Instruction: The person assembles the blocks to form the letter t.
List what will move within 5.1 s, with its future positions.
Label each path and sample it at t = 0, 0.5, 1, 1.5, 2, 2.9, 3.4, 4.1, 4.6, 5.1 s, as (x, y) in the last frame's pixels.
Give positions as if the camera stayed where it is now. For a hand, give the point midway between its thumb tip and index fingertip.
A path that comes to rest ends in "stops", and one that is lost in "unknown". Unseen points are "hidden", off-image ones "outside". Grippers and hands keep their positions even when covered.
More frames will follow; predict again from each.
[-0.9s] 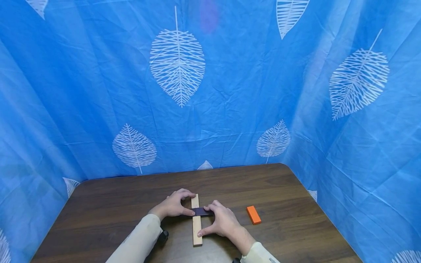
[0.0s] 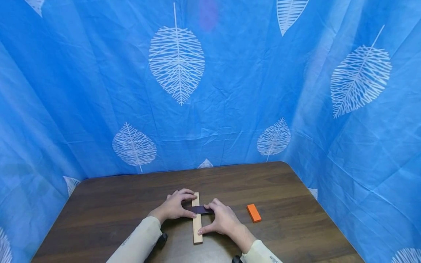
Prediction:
small green cube block: hidden hidden hidden (229, 216) (229, 216) (224, 226) (211, 245) (200, 251) stops
right hand: (202, 221) (202, 221) (209, 217) (229, 220) (231, 221) (225, 233) (214, 251) (202, 259) stops

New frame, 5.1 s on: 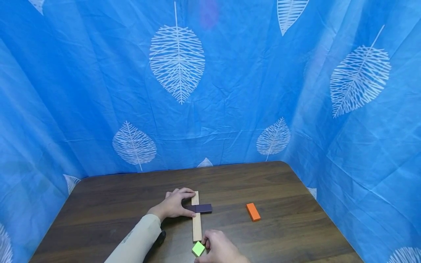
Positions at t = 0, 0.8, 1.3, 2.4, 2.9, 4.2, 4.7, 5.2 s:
orange rectangular block: (253, 212) (253, 212) (253, 212) (254, 211) (251, 211) (216, 253) (212, 258) (211, 258)
right hand: (200, 256) (231, 218) (255, 216) (256, 216) (254, 216) (219, 257) (215, 260) (215, 260)

